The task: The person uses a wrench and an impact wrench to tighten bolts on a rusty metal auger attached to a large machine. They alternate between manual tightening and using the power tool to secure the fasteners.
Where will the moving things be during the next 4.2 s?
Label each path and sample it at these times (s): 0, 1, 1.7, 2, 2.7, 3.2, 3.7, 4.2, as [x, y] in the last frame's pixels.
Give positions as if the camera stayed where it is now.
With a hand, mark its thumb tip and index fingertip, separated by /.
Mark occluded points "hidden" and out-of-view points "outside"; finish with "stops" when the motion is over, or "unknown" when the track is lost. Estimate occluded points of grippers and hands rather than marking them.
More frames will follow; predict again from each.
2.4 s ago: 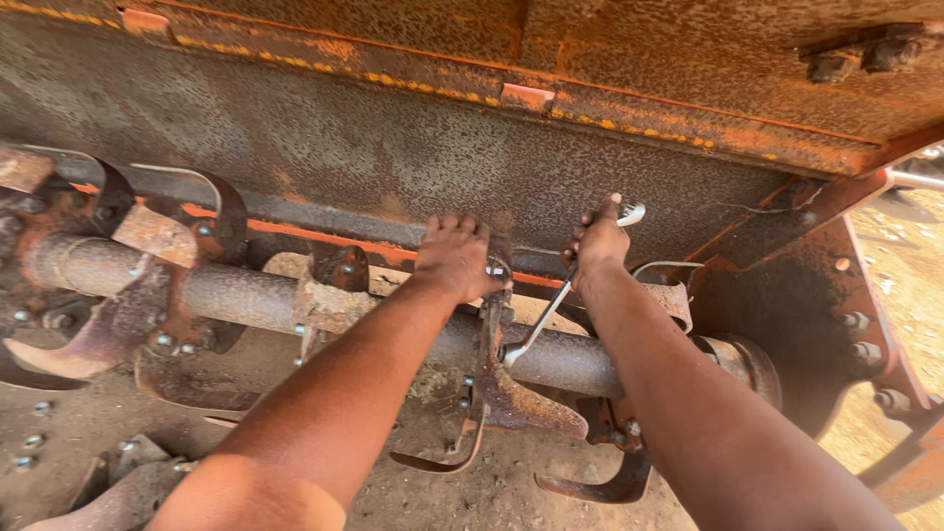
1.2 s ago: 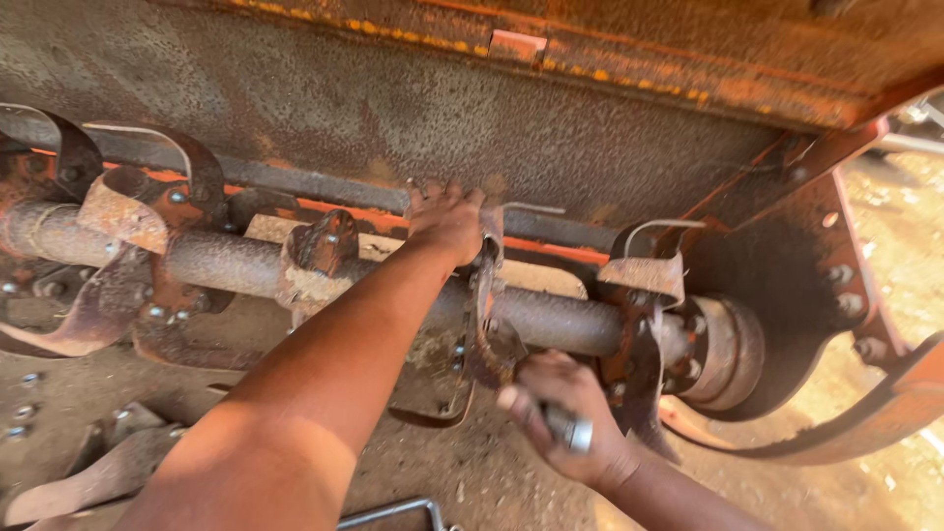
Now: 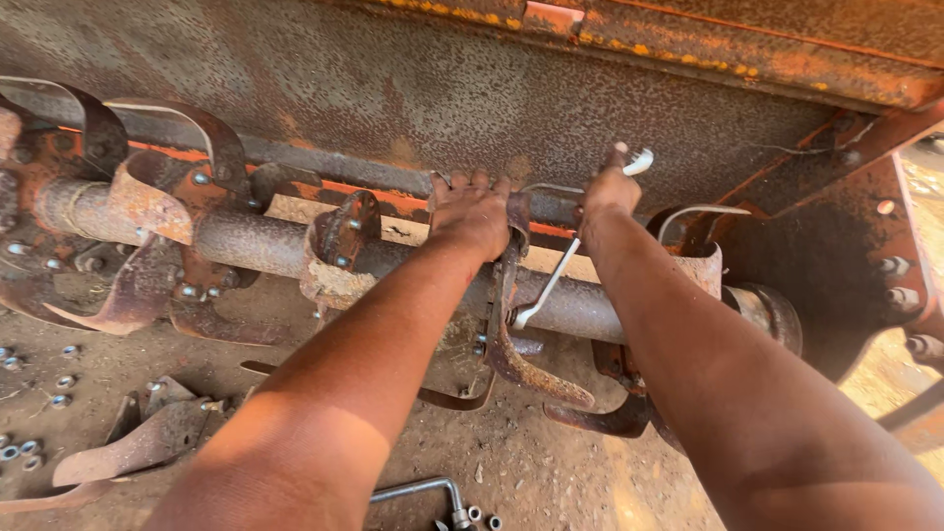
silver ring wrench: [575, 246] [601, 300] [570, 285] [544, 414] [582, 257] [568, 248] [533, 412] [603, 271]
right hand: [622, 146]/[597, 176] [606, 212]/[605, 269] [589, 214]/[578, 256] [506, 468]/[540, 464] [628, 153]/[606, 192] [607, 149]/[586, 181] [499, 480]/[524, 468] [624, 179]/[611, 223]

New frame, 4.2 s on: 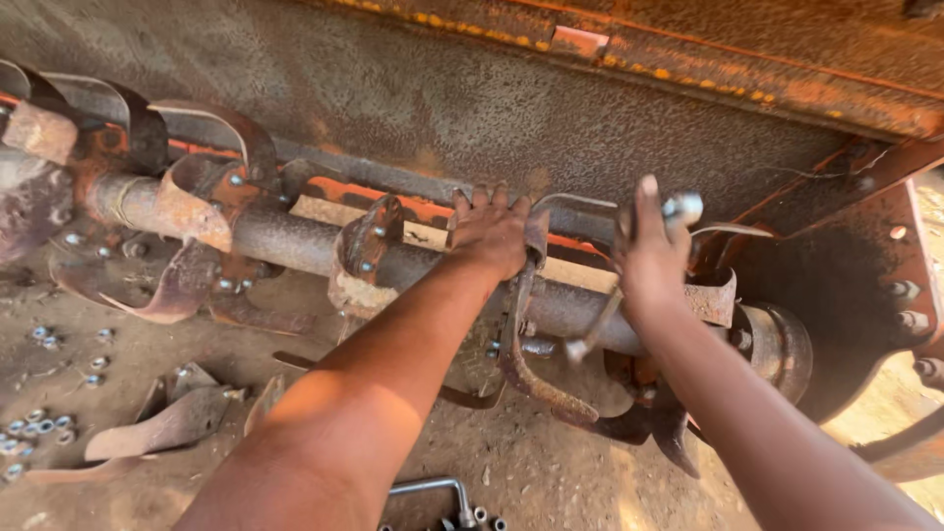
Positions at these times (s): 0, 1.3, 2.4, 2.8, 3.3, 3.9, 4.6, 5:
silver ring wrench: [622, 285] [548, 417] [599, 274] [587, 271] [588, 265] [553, 433] [615, 279] [595, 271]
right hand: [645, 196]/[631, 238] [516, 472]/[556, 470] [635, 185]/[619, 216] [628, 182]/[611, 204] [636, 182]/[618, 204] [524, 460]/[535, 444] [643, 193]/[626, 237] [644, 180]/[624, 211]

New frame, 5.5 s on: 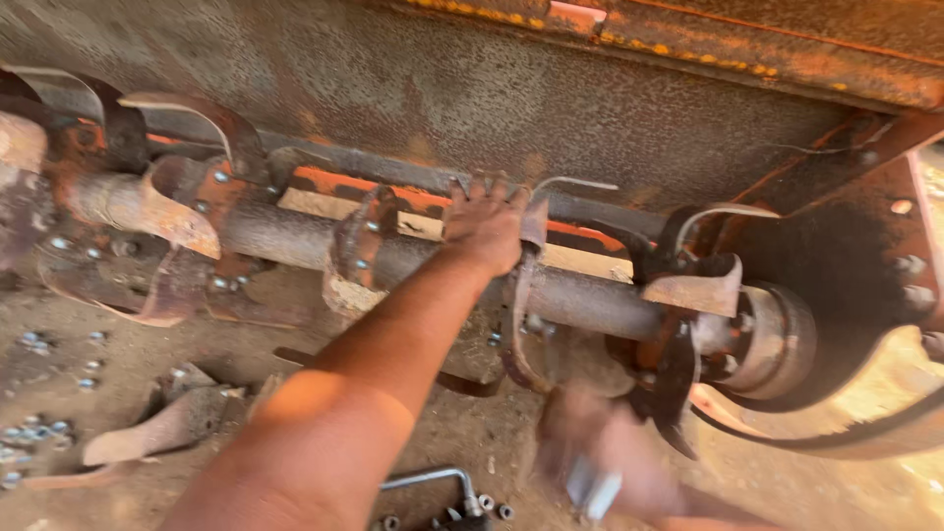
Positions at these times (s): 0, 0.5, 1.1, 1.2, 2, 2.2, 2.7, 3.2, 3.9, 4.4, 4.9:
silver ring wrench: [572, 420] [636, 362] [588, 252] [587, 251] [599, 399] [625, 314] [600, 248] [554, 392] [610, 289] [586, 255] [589, 252]
left hand: [506, 239]/[523, 181] [506, 239]/[517, 183] [493, 243]/[518, 184] [503, 250]/[514, 187] [489, 235]/[515, 185] [490, 236]/[518, 183] [497, 245]/[517, 187] [498, 246]/[514, 196] [484, 246]/[514, 193] [496, 241]/[515, 188] [490, 240]/[517, 186]
right hand: [540, 381]/[551, 377] [611, 302]/[616, 346] [616, 164]/[601, 202] [623, 156]/[606, 192] [539, 402]/[557, 413] [595, 277]/[594, 306] [646, 158]/[624, 193] [539, 452]/[550, 440] [631, 200]/[614, 240] [628, 158]/[608, 196] [630, 162]/[609, 188]

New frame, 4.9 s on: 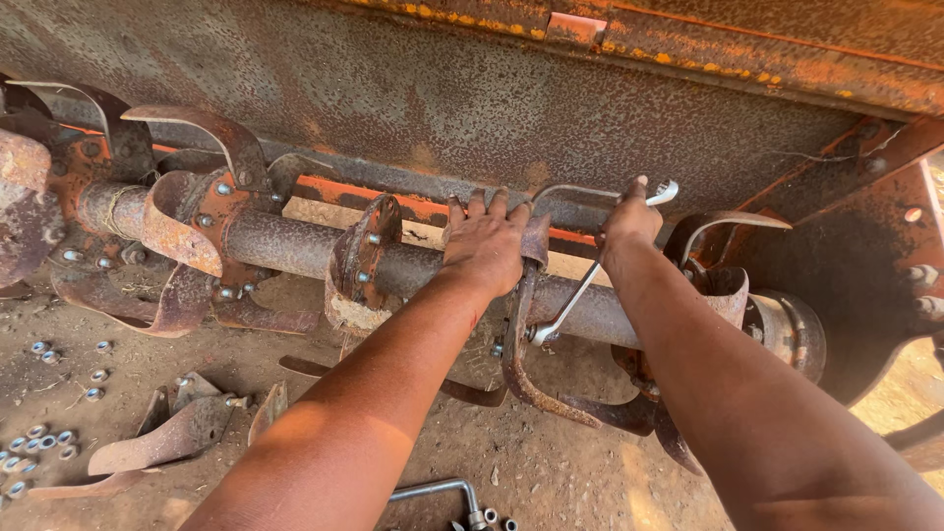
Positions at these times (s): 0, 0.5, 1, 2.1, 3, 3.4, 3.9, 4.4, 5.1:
silver ring wrench: [596, 267] [589, 259] [575, 432] [587, 266] [585, 267] [585, 288] [621, 371] [593, 269] [585, 421]
left hand: [495, 257]/[522, 202] [502, 260]/[521, 205] [499, 258]/[521, 203] [510, 274]/[527, 215] [507, 255]/[524, 203] [508, 255]/[527, 205] [507, 261]/[526, 210] [503, 265]/[524, 213] [508, 256]/[526, 206]
right hand: [637, 176]/[616, 201] [619, 174]/[606, 209] [539, 485]/[563, 473] [606, 177]/[592, 208] [613, 152]/[594, 180] [571, 248]/[569, 282] [585, 345]/[592, 371] [627, 159]/[607, 194] [551, 382]/[542, 371]

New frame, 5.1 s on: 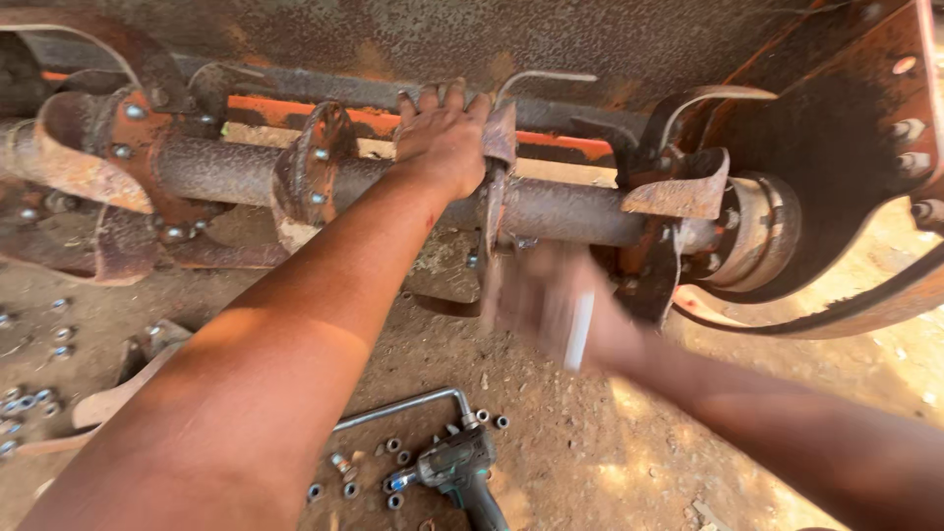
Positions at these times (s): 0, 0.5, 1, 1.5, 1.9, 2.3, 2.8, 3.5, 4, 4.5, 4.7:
silver ring wrench: [553, 317] [531, 332] [549, 178] [538, 165] [480, 304] [580, 179] [561, 167] [541, 320] [578, 269] [552, 137] [554, 146]
right hand: [515, 283]/[505, 273] [491, 368]/[516, 360] [562, 85]/[561, 110] [544, 71]/[550, 82] [464, 306]/[458, 310] [546, 102]/[552, 158] [596, 47]/[572, 91] [496, 347]/[525, 339] [521, 276]/[534, 268] [581, 2]/[561, 62] [568, 25]/[550, 77]

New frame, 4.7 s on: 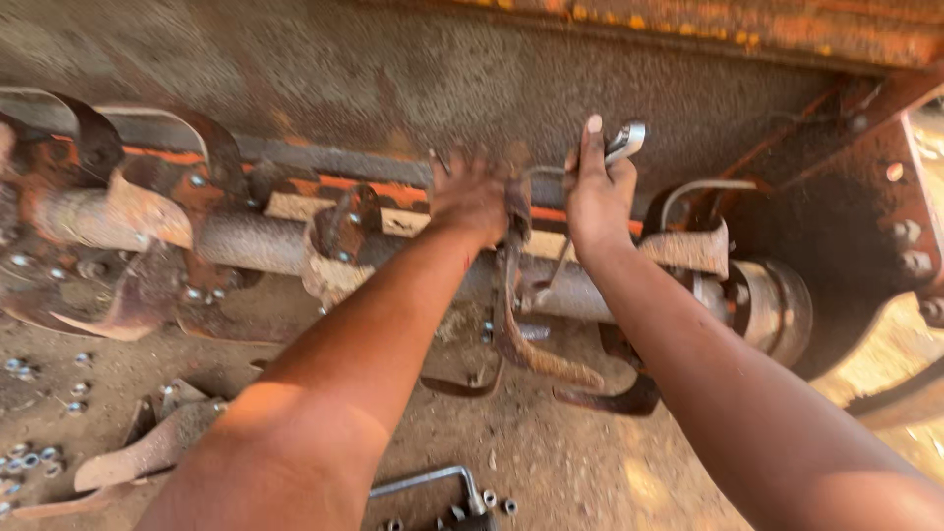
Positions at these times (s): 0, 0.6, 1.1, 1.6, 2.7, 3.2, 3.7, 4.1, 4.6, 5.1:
silver ring wrench: [577, 224] [591, 229] [570, 224] [576, 220] [519, 218] [528, 220] [557, 252] [583, 220] [574, 216] [584, 373]
left hand: [489, 213]/[501, 156] [519, 216]/[512, 150] [529, 239]/[513, 155] [527, 246]/[512, 154] [542, 165]/[513, 190] [514, 154]/[503, 179] [527, 166]/[516, 199] [525, 230]/[507, 154] [520, 239]/[514, 152] [523, 232]/[518, 158]
right hand: [590, 118]/[573, 162] [617, 123]/[597, 159] [573, 121]/[557, 154] [597, 102]/[575, 134] [507, 213]/[535, 180] [514, 229]/[541, 188] [571, 299]/[590, 307] [552, 256]/[568, 284] [551, 241]/[554, 264] [546, 339]/[544, 318]

